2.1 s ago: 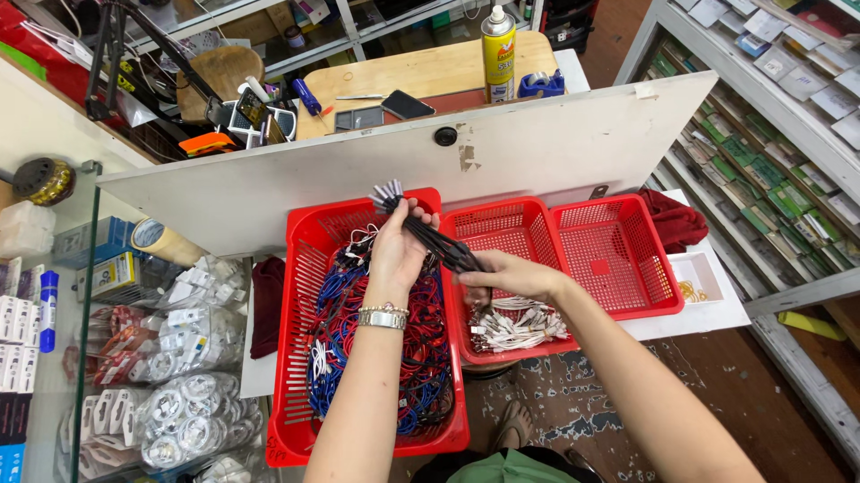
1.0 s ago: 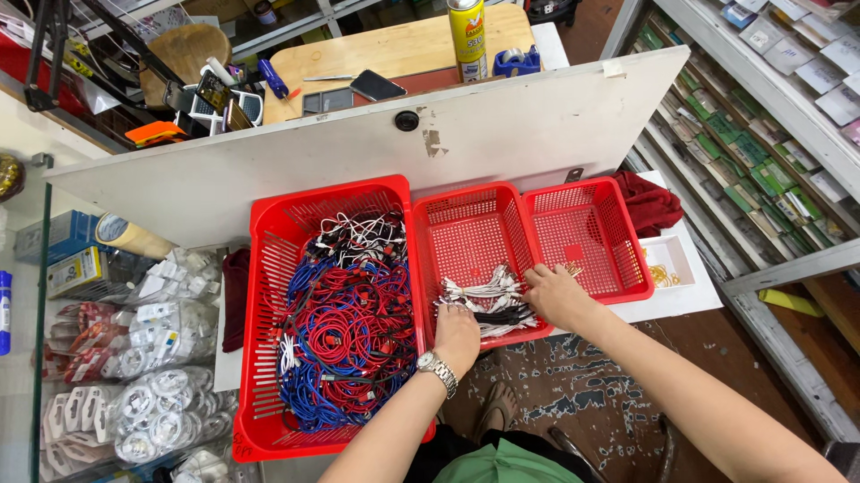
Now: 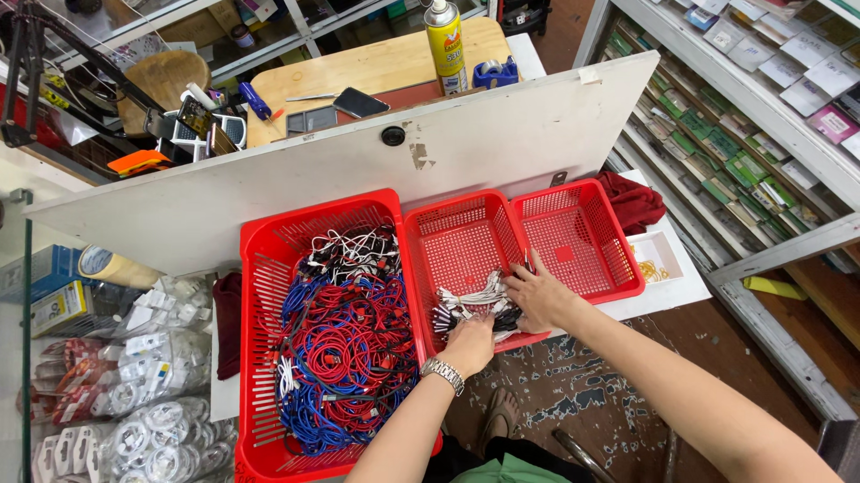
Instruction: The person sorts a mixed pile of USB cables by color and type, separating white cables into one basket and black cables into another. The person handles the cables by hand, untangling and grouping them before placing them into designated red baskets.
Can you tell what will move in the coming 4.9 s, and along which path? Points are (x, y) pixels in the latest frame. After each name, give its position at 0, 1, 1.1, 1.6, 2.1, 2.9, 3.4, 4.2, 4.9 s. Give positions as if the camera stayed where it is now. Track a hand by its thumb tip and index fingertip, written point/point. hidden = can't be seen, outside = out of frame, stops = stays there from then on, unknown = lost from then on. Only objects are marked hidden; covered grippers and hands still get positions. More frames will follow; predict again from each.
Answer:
bundle of black cables: (503, 319) (524, 321) (509, 305) stops
short red cable with black plug: hidden hidden hidden hidden hidden hidden (301, 233) (243, 268) (242, 288)
left hand: (488, 337)/(489, 318) (501, 322)/(505, 300) (482, 301)/(487, 288) (341, 266)/(348, 263) (328, 294)/(335, 287) (324, 280)/(333, 279) (289, 234)/(307, 224) (234, 270)/(253, 271) (231, 276)/(243, 280)
right hand: (520, 325)/(507, 287) (526, 269)/(514, 253) (493, 269)/(485, 256) (381, 262)/(379, 254) (353, 255)/(344, 246) (351, 256)/(354, 237) (304, 234)/(310, 241) (294, 270)/(281, 293) (333, 254)/(329, 253)

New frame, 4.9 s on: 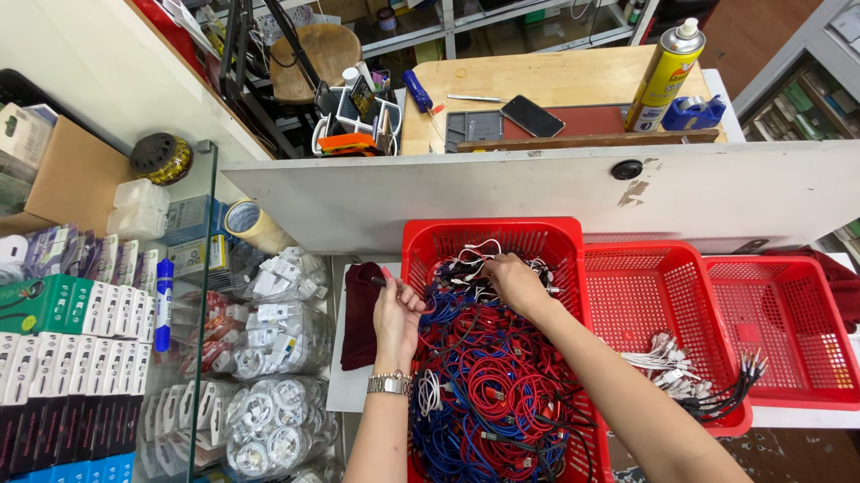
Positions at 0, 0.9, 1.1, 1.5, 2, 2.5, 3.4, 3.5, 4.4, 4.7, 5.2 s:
short red cable with black plug: (398, 291) (497, 301) (498, 298) (493, 298) (427, 306) (421, 312) (433, 313) (433, 311) (453, 323) (450, 320) (452, 316)
short red cable: hidden (506, 231) (508, 294) (512, 322) (432, 313) (426, 318) (436, 318) (436, 316) (455, 328) (453, 325) (454, 320)
thin cable with dark plug: hidden hidden hidden hidden hidden hidden hidden hidden hidden (474, 267) (487, 255)
left hand: (390, 277)/(401, 283) (482, 279)/(498, 281) (475, 270)/(492, 270) (481, 278)/(495, 278) (423, 279)/(443, 275) (419, 291)/(437, 293) (426, 292)/(437, 287) (425, 290)/(436, 285) (450, 304)/(458, 305) (448, 304)/(458, 305) (448, 298)/(461, 299)
right hand: (489, 276)/(483, 273) (498, 238)/(486, 235) (509, 300)/(498, 294) (543, 357)/(531, 353) (534, 290)/(528, 290) (519, 279)/(522, 282) (501, 287)/(507, 262) (502, 296)/(493, 282) (467, 288)/(475, 277) (481, 277)/(486, 276) (489, 245)/(489, 247)

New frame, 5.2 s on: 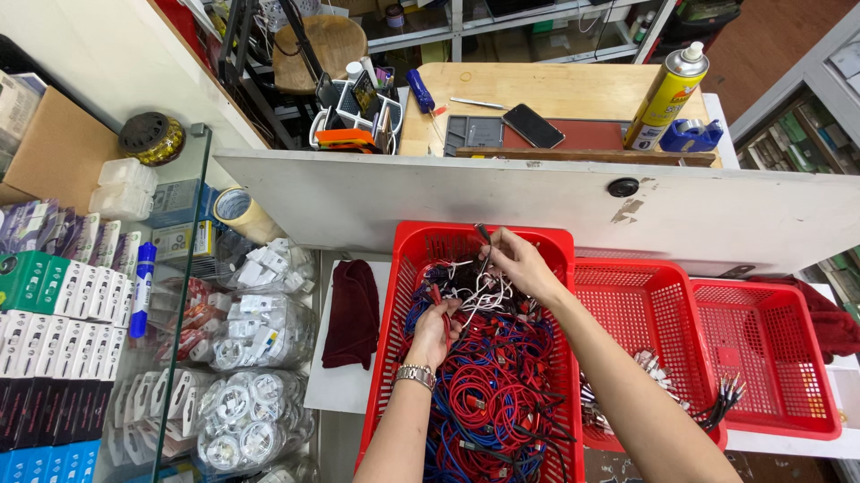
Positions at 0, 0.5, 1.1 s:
short red cable with black plug: (445, 317) (443, 296) (460, 298)
short red cable: (446, 321) (444, 300) (462, 303)
left hand: (442, 299)/(455, 300) (446, 287)/(453, 284) (451, 274)/(472, 268)

